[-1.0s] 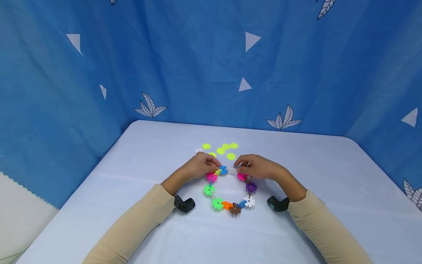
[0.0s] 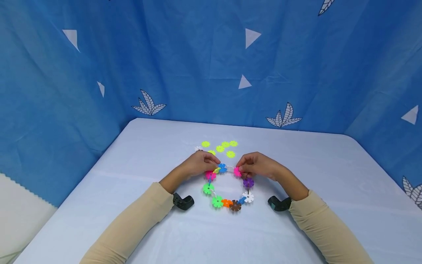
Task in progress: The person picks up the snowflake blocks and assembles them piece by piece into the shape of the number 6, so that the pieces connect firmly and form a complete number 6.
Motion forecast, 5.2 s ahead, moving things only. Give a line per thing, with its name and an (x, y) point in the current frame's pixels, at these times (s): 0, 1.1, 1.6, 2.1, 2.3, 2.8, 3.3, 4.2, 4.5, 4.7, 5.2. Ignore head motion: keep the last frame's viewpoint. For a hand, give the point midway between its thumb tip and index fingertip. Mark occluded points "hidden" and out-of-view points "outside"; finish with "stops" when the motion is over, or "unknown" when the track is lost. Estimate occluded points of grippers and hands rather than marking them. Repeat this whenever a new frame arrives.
yellow snowflake block: (231, 154) (231, 154) (231, 154) (231, 155) (230, 158) (233, 159) (228, 166) stops
right hand: (239, 171) (236, 172) (237, 163) (232, 157) (233, 159) (236, 161) (229, 169) (226, 171) (225, 172) (224, 172) (231, 157)

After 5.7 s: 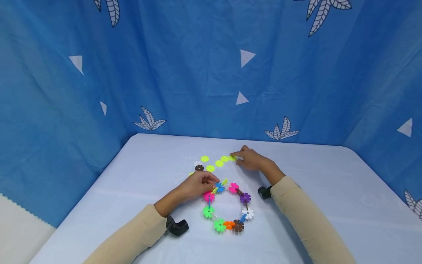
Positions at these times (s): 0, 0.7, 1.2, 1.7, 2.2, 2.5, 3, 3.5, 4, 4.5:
yellow snowflake block: (232, 158) (237, 175) (230, 178) (228, 181) stops
yellow snowflake block: (224, 159) (224, 159) (224, 159) (224, 159) (224, 159) (224, 159) (224, 159) (229, 162) (232, 172) (232, 174)
right hand: (233, 160) (236, 175) (230, 178) (229, 179) (228, 178) (231, 171) (227, 154) (229, 165) (234, 174) (232, 179)

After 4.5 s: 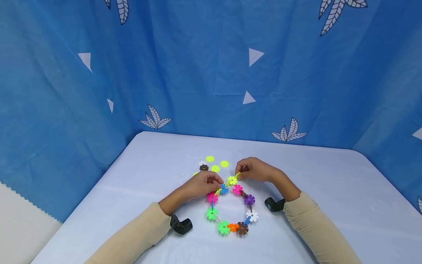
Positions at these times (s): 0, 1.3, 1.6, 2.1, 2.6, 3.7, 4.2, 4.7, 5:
multicolored snowflake block assembly: (232, 208) (228, 216) (228, 216) (228, 217) (228, 217) (228, 220) stops
yellow snowflake block: (228, 185) (219, 192) (219, 193) (219, 193) (218, 194) (216, 197) stops
yellow snowflake block: (232, 180) (224, 187) (224, 188) (223, 188) (223, 188) (221, 191) (219, 192) stops
yellow snowflake block: (237, 175) (229, 181) (228, 182) (227, 181) (226, 181) (223, 185) stops
yellow snowflake block: (224, 164) (224, 164) (224, 164) (224, 164) (225, 164) (227, 179) (225, 181) stops
white snowflake block: (231, 189) (223, 195) (223, 196) (222, 197) (222, 196) (221, 199) (220, 201) stops
right hand: (237, 180) (229, 184) (228, 185) (227, 185) (224, 166) (228, 178) (226, 179) stops

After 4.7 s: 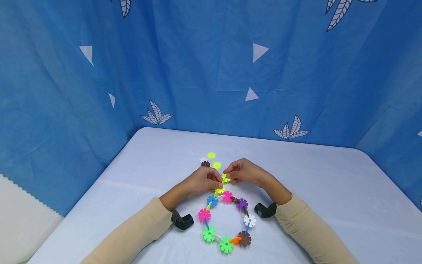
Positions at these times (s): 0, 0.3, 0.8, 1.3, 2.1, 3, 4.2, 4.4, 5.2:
yellow snowflake block: (216, 195) (215, 196) (214, 196) (214, 196) (214, 196) (214, 198) (208, 204) stops
yellow snowflake block: (220, 189) (219, 189) (218, 190) (218, 189) (218, 190) (218, 191) (211, 196) stops
yellow snowflake block: (223, 183) (222, 183) (221, 184) (221, 184) (221, 184) (221, 185) (213, 189) stops
yellow snowflake block: (226, 178) (225, 178) (223, 178) (224, 178) (224, 178) (223, 179) (216, 182) stops
yellow snowflake block: (217, 165) (217, 165) (217, 165) (217, 165) (235, 174) (229, 176) (222, 179) stops
brown snowflake block: (206, 164) (206, 164) (206, 164) (206, 164) (206, 164) (206, 164) (206, 164) (206, 164) (242, 171)
white snowflake block: (220, 198) (220, 199) (219, 198) (219, 198) (219, 198) (219, 200) (213, 206) stops
right hand: (226, 177) (225, 177) (225, 176) (223, 165) (237, 175) (230, 179) (221, 164) (208, 164) (241, 174)

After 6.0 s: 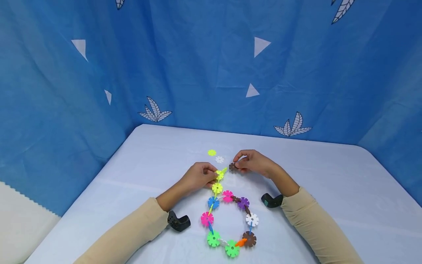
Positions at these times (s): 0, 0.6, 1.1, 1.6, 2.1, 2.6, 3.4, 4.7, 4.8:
white snowflake block: (220, 159) (220, 159) (220, 159) (220, 159) (220, 159) (233, 164) (235, 172) stops
right hand: (234, 166) (232, 169) (232, 171) (230, 171) (220, 159) (233, 168) (237, 173) stops

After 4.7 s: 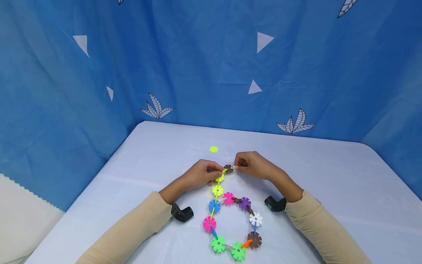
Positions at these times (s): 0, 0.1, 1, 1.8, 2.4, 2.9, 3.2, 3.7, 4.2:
yellow snowflake block: (214, 149) (214, 149) (214, 150) (248, 161) (270, 172) (246, 171) (247, 173) (244, 173) (243, 173)
right hand: (236, 171) (236, 171) (213, 150) (249, 164) (271, 172) (249, 171) (249, 172) (247, 172) (245, 173)

